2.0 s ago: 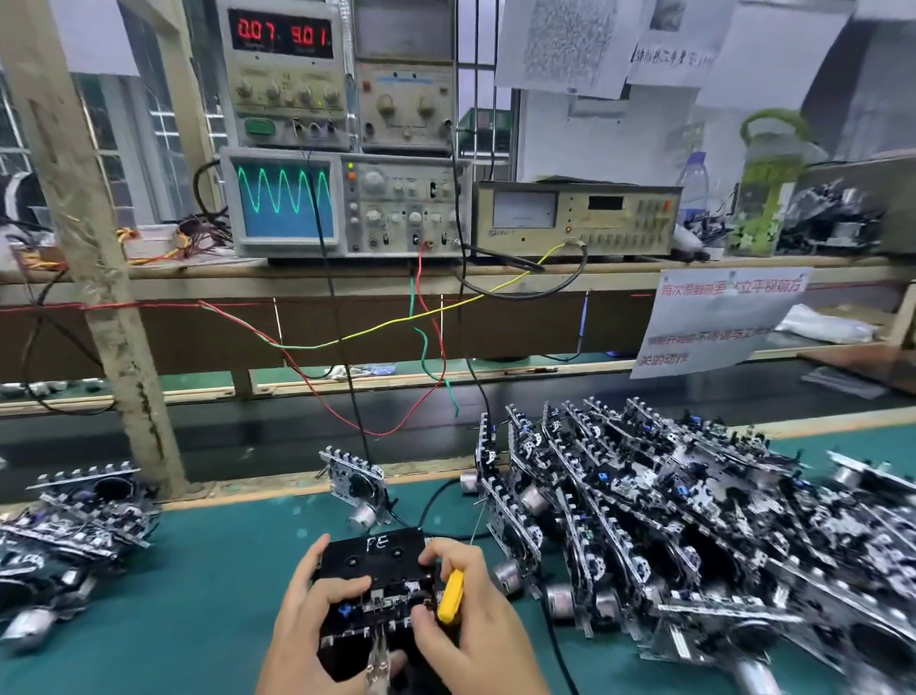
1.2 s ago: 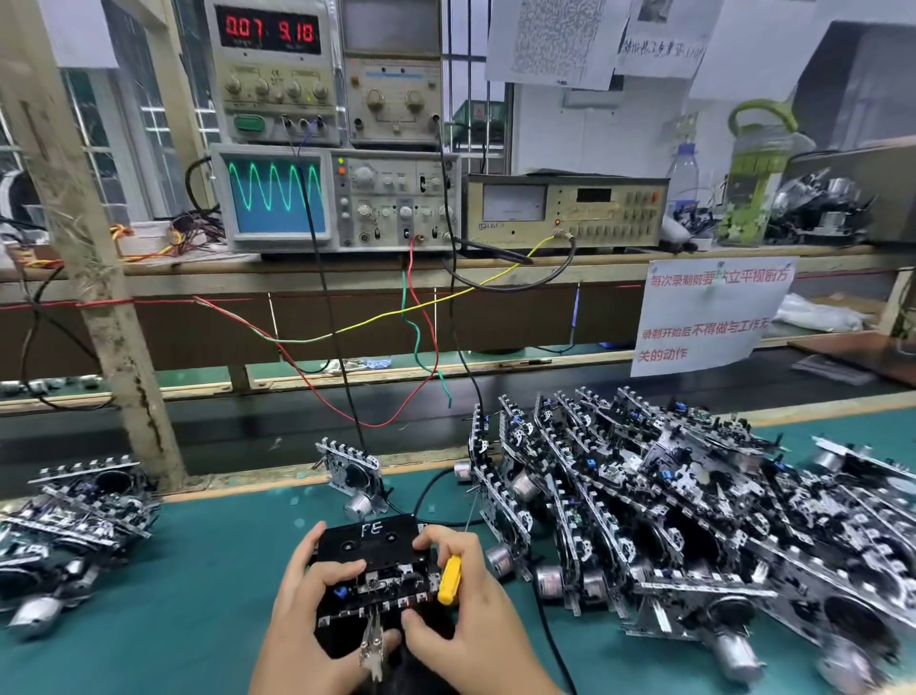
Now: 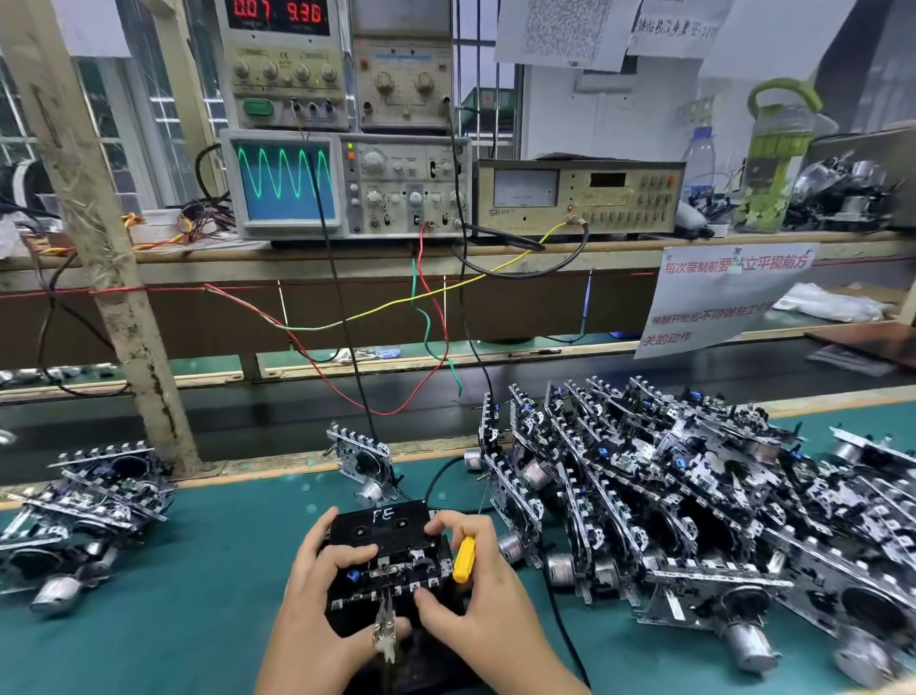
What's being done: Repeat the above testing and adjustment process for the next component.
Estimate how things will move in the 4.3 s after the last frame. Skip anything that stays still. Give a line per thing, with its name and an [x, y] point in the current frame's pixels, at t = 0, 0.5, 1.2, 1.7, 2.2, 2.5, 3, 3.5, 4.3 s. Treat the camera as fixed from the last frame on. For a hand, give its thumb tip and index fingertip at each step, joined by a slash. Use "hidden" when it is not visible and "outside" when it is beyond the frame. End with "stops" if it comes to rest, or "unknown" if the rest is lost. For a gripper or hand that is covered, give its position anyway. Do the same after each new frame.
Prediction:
yellow-handled screwdriver: [465, 557] [462, 560] [422, 566] [469, 408] [456, 418] [459, 431] [417, 457] [289, 580] [211, 590]
black test cassette marked FE: [382, 532] [393, 530] [259, 598] [233, 623] stops
metal cassette deck mechanism: [385, 577] [400, 575] [373, 562] [415, 471] [453, 452] [465, 435] [458, 446] stops
metal cassette deck mechanism: [46, 559] [46, 559] [46, 559] [46, 559] [46, 559] [46, 559] [46, 559] [59, 582] [85, 628]
metal test connector with black cable: [385, 631] outside stops
left hand: [417, 639]/[387, 558] [398, 544]/[370, 539] [258, 610]/[236, 611] [401, 463]/[385, 433] [442, 409]/[446, 429] [460, 398]/[482, 421] [318, 486]/[323, 466] [145, 516]/[4, 473] [152, 617]/[70, 582]
right hand: [415, 592]/[438, 535] [411, 610]/[434, 523] [424, 584]/[399, 547] [410, 447]/[455, 421] [454, 446]/[466, 424] [447, 459]/[459, 436] [383, 480]/[399, 461] [261, 602]/[277, 590] [146, 620]/[203, 602]

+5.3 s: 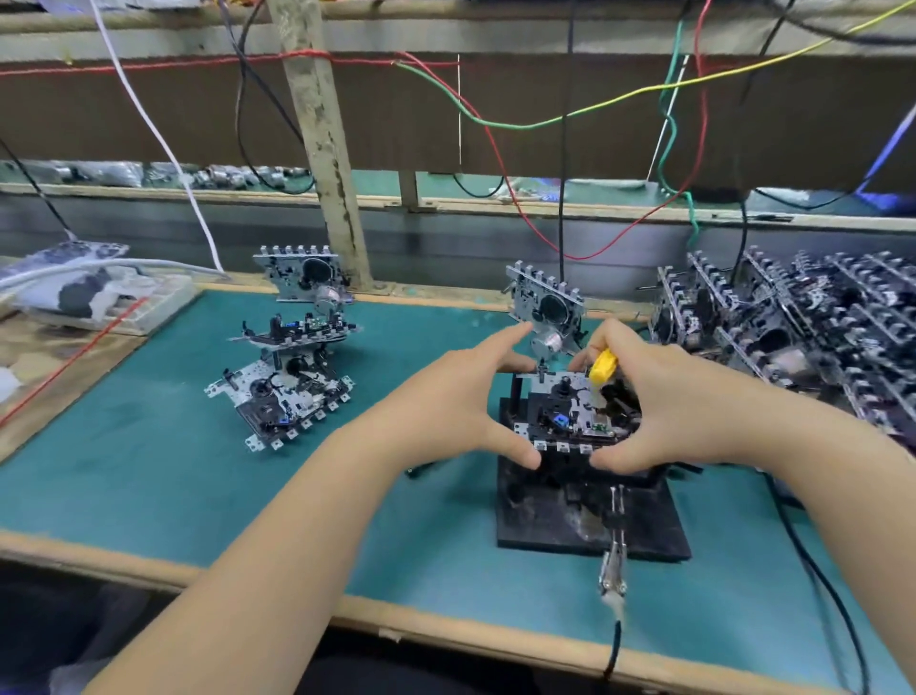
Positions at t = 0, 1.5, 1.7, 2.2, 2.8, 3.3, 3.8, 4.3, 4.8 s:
yellow-handled screwdriver: [603, 368] [697, 384] [710, 391] [713, 398] [714, 416] [710, 420] [819, 387] [741, 355] [658, 325]
black test cassette marked FE: [421, 467] [607, 389] [607, 389] [596, 387] [591, 390] [594, 385] [591, 387] stops
metal cassette deck mechanism: [568, 413] [612, 435] [609, 434] stops
metal test connector with black cable: [613, 570] [613, 570] [613, 570] [609, 567] [607, 499] [607, 491] stops
left hand: [539, 462]/[531, 319] [604, 449]/[606, 372] [567, 444]/[602, 377] [617, 540]/[598, 410] [627, 499]/[603, 415] [632, 492]/[604, 402] [636, 493]/[602, 402] [608, 487]/[600, 415] [608, 483]/[598, 412]
right hand: [583, 465]/[581, 375] [667, 404]/[668, 384] [676, 410]/[690, 391] [676, 411]/[693, 398] [660, 422]/[687, 418] [660, 408]/[656, 395] [779, 353]/[739, 376] [667, 357]/[693, 355] [618, 348]/[651, 333]

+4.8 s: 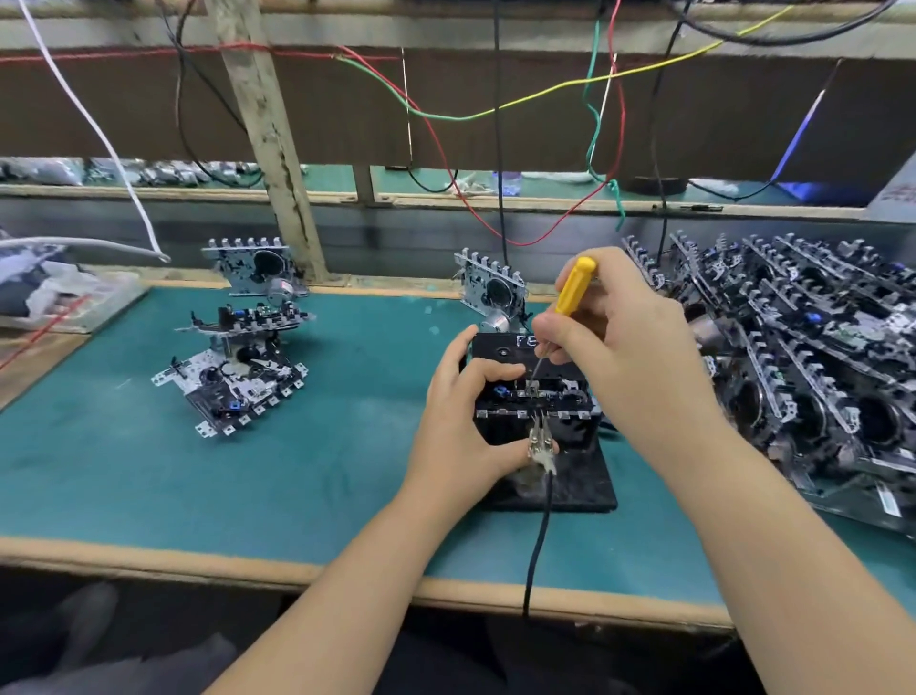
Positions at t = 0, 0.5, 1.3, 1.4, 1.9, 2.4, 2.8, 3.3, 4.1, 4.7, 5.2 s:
yellow-handled screwdriver: [571, 292] [573, 291] [572, 290] [573, 290] [577, 290] [574, 290] [563, 281] [551, 286] [626, 362] [621, 386] [623, 386]
black test cassette marked FE: [521, 355] [521, 356] [522, 357] [522, 357] [522, 357] [523, 357] [525, 357] [525, 354] [539, 346] [547, 348] [549, 353]
left hand: [543, 445]/[528, 378] [540, 446]/[529, 381] [543, 446]/[530, 379] [543, 446]/[529, 380] [542, 448]/[529, 382] [541, 446]/[530, 379] [539, 447]/[528, 381] [548, 452]/[531, 388] [556, 452]/[534, 375] [566, 468]/[535, 381] [562, 467]/[544, 384]
right hand: [539, 316]/[566, 300] [539, 314]/[567, 302] [533, 310]/[562, 278] [533, 309]/[560, 278] [537, 310]/[567, 278] [534, 311]/[564, 280] [542, 288]/[550, 266] [545, 293]/[531, 269] [608, 351]/[577, 363] [575, 390]/[580, 363] [569, 399]/[584, 366]

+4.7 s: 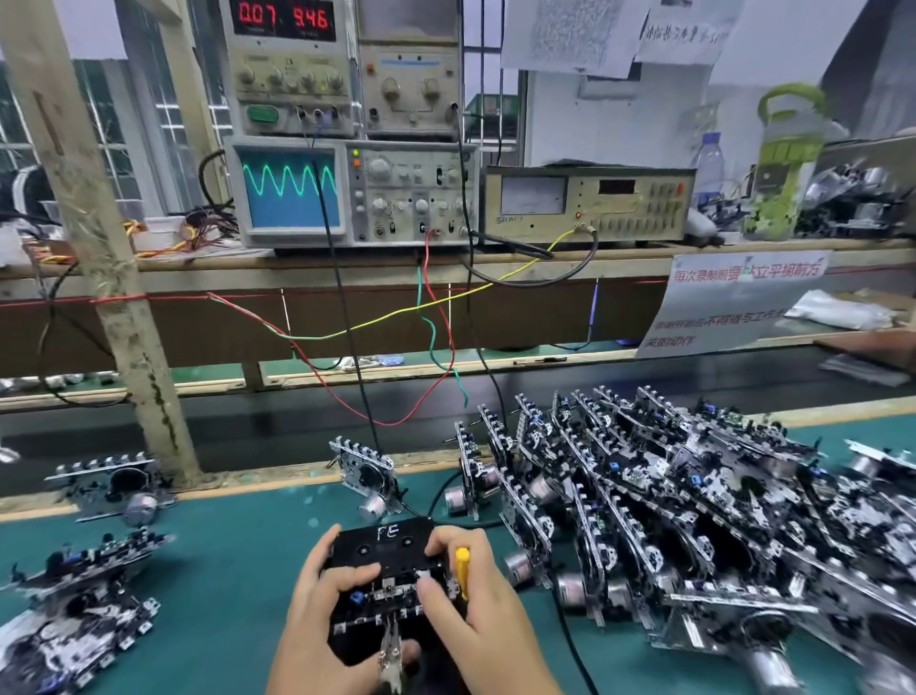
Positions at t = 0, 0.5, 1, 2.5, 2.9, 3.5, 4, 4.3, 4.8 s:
yellow-handled screwdriver: [462, 569] [466, 567] [471, 574] [474, 567] [452, 568] [443, 568] stops
black test cassette marked FE: [386, 550] [389, 552] [389, 553] [400, 543] [353, 529] [269, 639] [233, 666] stops
metal cassette deck mechanism: [389, 600] [392, 602] [394, 603] [403, 601] [405, 587] [391, 575] [387, 579] stops
left hand: [425, 672]/[391, 577] [427, 669]/[397, 580] [426, 666]/[393, 577] [400, 579]/[388, 520] [380, 532]/[343, 491] [270, 649]/[291, 630] [371, 627]/[363, 578] [365, 634]/[354, 575] [366, 639]/[353, 580]
right hand: [420, 584]/[428, 551] [420, 593]/[432, 553] [423, 606]/[434, 548] [426, 606]/[430, 535] [439, 557]/[423, 539] [412, 603]/[412, 553] [413, 608]/[426, 566] [416, 609]/[424, 568] [422, 601]/[422, 564]

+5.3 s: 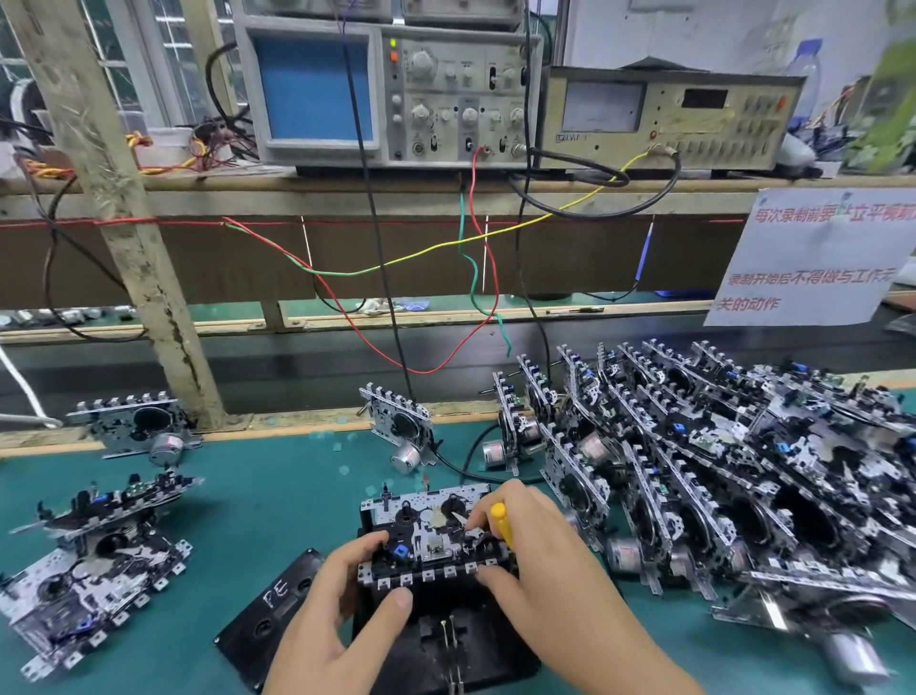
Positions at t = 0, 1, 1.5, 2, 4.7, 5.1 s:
yellow-handled screwdriver: [501, 520] hidden hidden hidden [267, 500] [270, 510]
metal cassette deck mechanism: [93, 593] [93, 593] [93, 593] [93, 593] [93, 593] [125, 583]

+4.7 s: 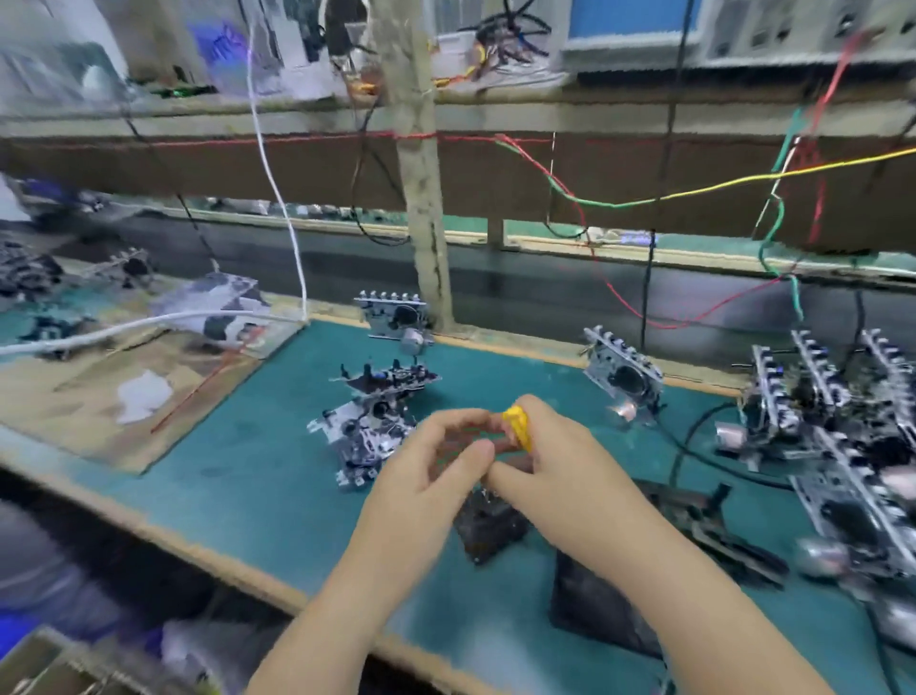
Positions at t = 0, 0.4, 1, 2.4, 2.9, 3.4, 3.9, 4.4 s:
yellow-handled screwdriver: [517, 427] [515, 434] [497, 434] [741, 455] [738, 487] [744, 495] [763, 480] [764, 494]
metal cassette deck mechanism: [364, 434] [383, 439] [286, 444] [651, 483] [650, 506] [656, 511] [642, 492] [640, 492]
metal cassette deck mechanism: [385, 381] [385, 381] [361, 405] [482, 440] [482, 440] [482, 440] [503, 458] [461, 422]
left hand: [493, 448]/[493, 422] [408, 486]/[347, 403] [301, 481]/[251, 385] [642, 556]/[620, 372] [597, 554]/[601, 399] [601, 557]/[599, 407] [562, 518]/[558, 404] [505, 467]/[504, 422]
right hand: [474, 445]/[489, 427] [467, 446]/[491, 444] [446, 448]/[469, 447] [668, 573]/[659, 435] [675, 585]/[673, 461] [697, 605]/[678, 460] [708, 576]/[702, 460] [698, 569]/[699, 467]

